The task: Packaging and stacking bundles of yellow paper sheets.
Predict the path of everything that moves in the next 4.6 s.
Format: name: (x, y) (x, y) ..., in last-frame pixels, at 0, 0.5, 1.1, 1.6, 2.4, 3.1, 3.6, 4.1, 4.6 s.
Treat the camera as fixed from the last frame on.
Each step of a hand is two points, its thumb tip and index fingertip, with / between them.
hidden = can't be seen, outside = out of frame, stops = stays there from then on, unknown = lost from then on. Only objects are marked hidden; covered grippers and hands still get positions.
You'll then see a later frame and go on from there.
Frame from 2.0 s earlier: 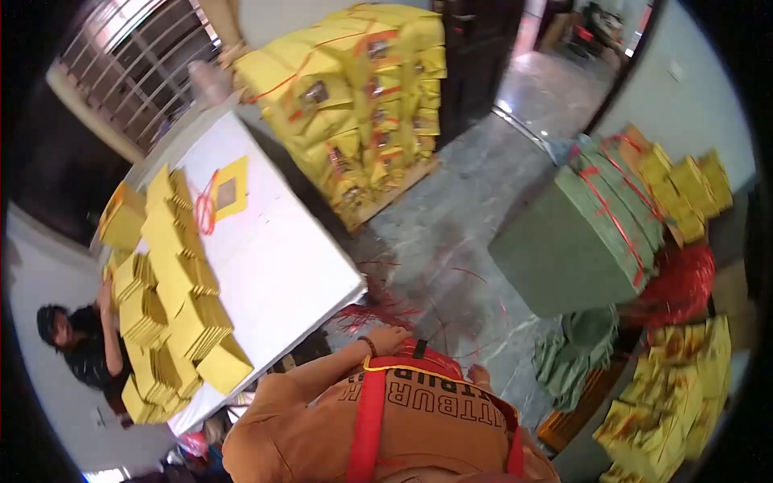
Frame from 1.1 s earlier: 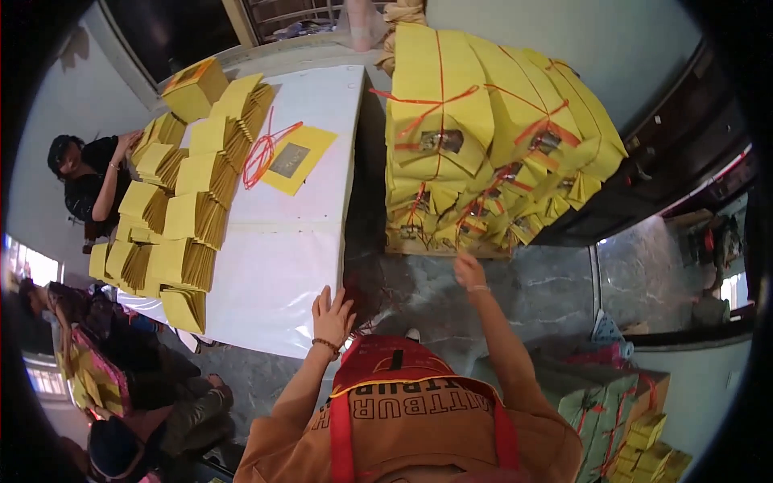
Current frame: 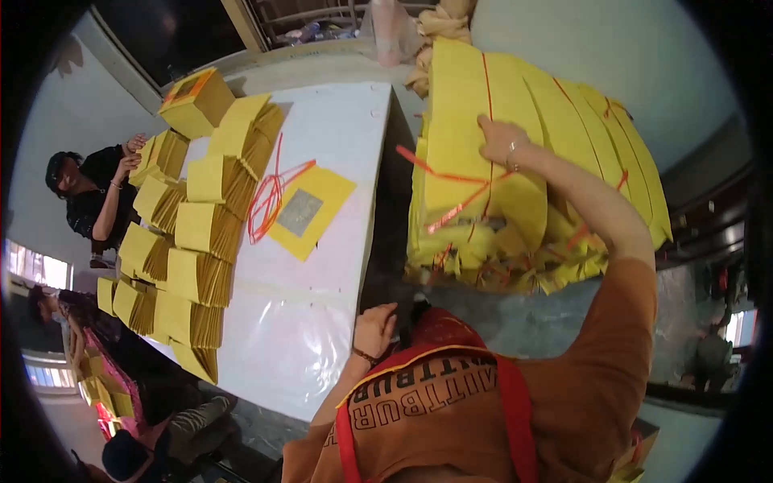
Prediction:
tall stack of yellow paper sheets: (477, 145) (478, 146) (483, 145) (504, 159) (435, 135) (412, 121) (394, 88) (363, 86) (329, 76)
red plastic tying string: (489, 179) (499, 176) (500, 176) (545, 131) (516, 74) (427, 39) (323, 62) (276, 52) (243, 47)
left hand: (394, 316)/(396, 304) (434, 248)/(436, 237) (401, 242)/(405, 235) (423, 181)/(417, 162) (390, 163)/(372, 158) (367, 214)/(307, 200) (345, 202)/(302, 200) (338, 212)/(306, 193) (333, 219)/(308, 200)
right hand: (490, 145)/(485, 121) (495, 131)/(489, 122) (491, 108)/(495, 109) (503, 39)/(512, 48) (445, 39)/(432, 23) (371, 37)/(373, 29) (298, 73)/(296, 63) (239, 117)/(247, 91) unknown

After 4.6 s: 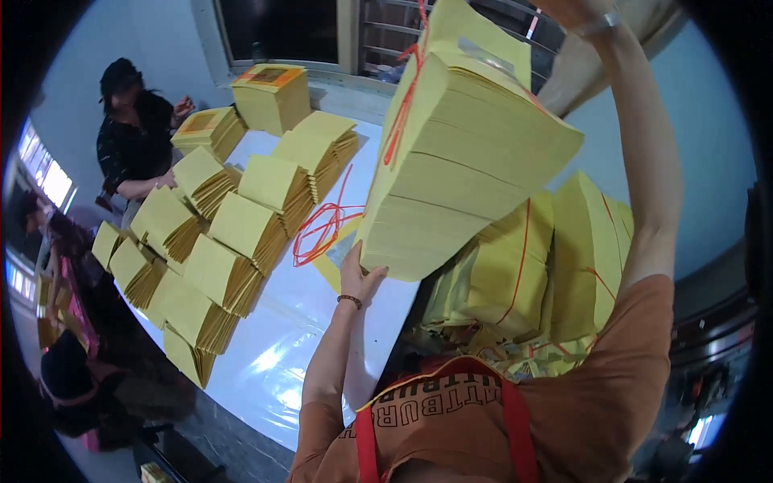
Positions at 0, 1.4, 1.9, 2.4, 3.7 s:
tall stack of yellow paper sheets: (459, 151) (485, 127) (445, 153) (457, 131) (465, 138)
red plastic tying string: (411, 85) (460, 59) (425, 73) (431, 73) (412, 67)
left hand: (383, 272)/(362, 244) (396, 191)/(398, 182) (385, 190)/(394, 189) (387, 203)/(388, 195) (410, 27)/(414, 35)
right hand: outside (407, 116)/(398, 117) (360, 131)/(359, 133) (433, 99)/(427, 83) (491, 56)/(484, 40)

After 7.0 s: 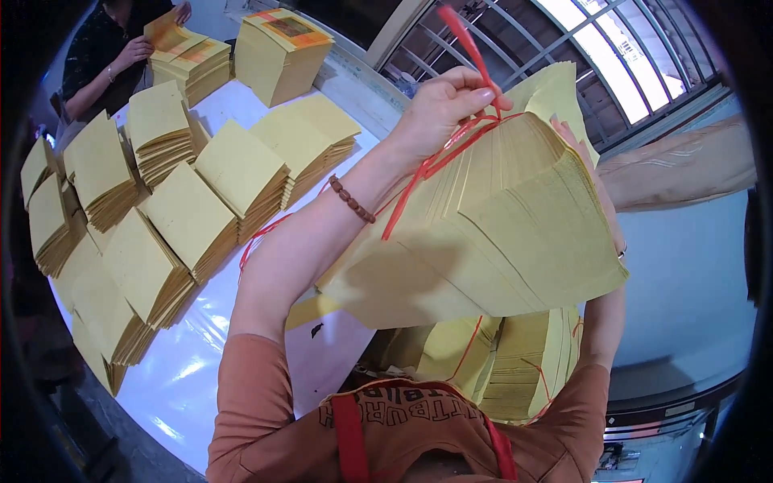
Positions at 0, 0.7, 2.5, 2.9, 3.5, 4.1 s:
red plastic tying string: (483, 118) (473, 98) hidden (475, 117) (488, 130) (454, 97)
left hand: (493, 88)/(497, 90) (487, 51)/(488, 59) unknown

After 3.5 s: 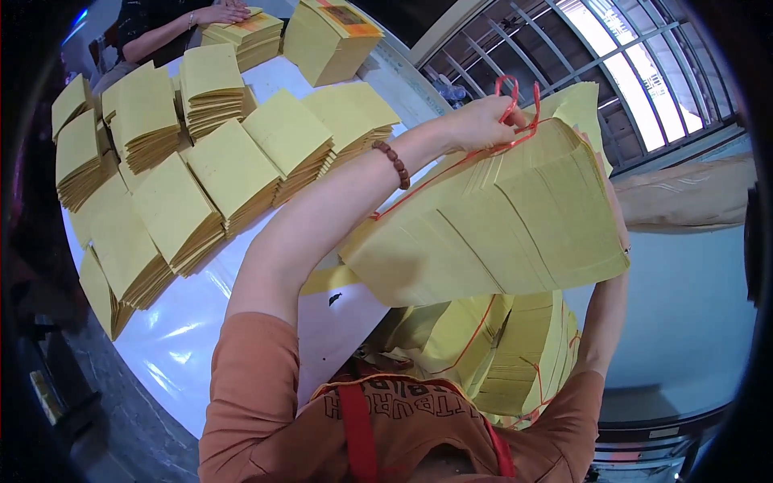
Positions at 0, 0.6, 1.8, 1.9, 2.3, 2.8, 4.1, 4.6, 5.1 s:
tall stack of yellow paper sheets: hidden hidden (476, 205) (484, 212) (479, 233) (498, 251) (449, 242) (434, 254) (434, 254)
red plastic tying string: (513, 135) (488, 103) (267, 146) stops
left hand: (511, 137)/(520, 124) (455, 86)/(463, 87) (578, 192)/(583, 141) (568, 190)/(579, 141) (588, 211)/(574, 143) (626, 175)/(591, 147) (451, 191)/(418, 171) (464, 189)/(427, 164) (468, 174)/(444, 160)

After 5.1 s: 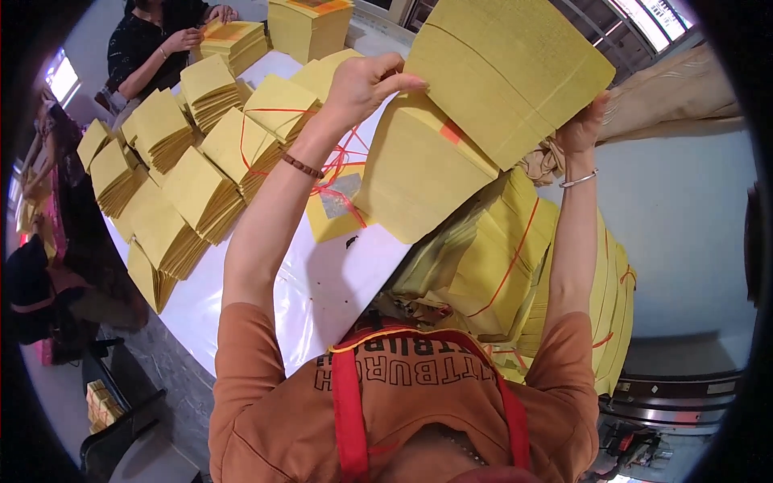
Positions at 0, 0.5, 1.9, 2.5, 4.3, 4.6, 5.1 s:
small creased bundle of yellow paper: (507, 72) (516, 74) (492, 43) (412, 21) (277, 293) stops
red plastic tying string: (256, 115) (256, 115) (256, 115) (256, 115) (256, 115) (256, 115) (267, 267)
left hand: (421, 82)/(401, 79) (436, 78)/(416, 84) (421, 57)/(372, 46) outside (221, 328)/(211, 319) (233, 300)/(205, 278) (255, 304)/(216, 272)
right hand: (606, 89)/(572, 58) (611, 90)/(577, 58) (560, 104)/(565, 48) (514, 48)/outside (304, 354)/(272, 340) (299, 359)/(271, 342) (290, 312)/(276, 297)

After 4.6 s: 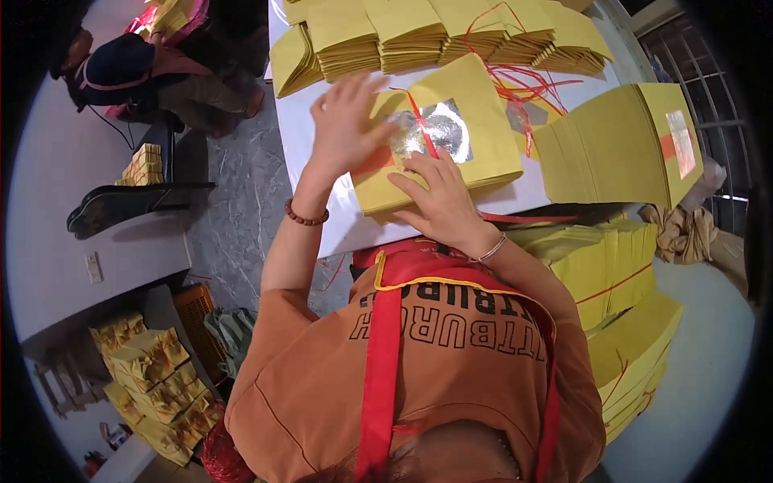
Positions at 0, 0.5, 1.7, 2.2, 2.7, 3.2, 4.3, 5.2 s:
red plastic tying string: (423, 124) (423, 118) (696, 277) (738, 263) hidden hidden (708, 82) (721, 102)
left hand: (389, 114)/(377, 77) (403, 136)/(391, 81) (392, 119)/(399, 82) (520, 29)/(524, 24) (530, 38)/(535, 32) (545, 33)/(542, 32) unknown
right hand: (402, 212)/(394, 176) (431, 165)/(429, 143) unknown

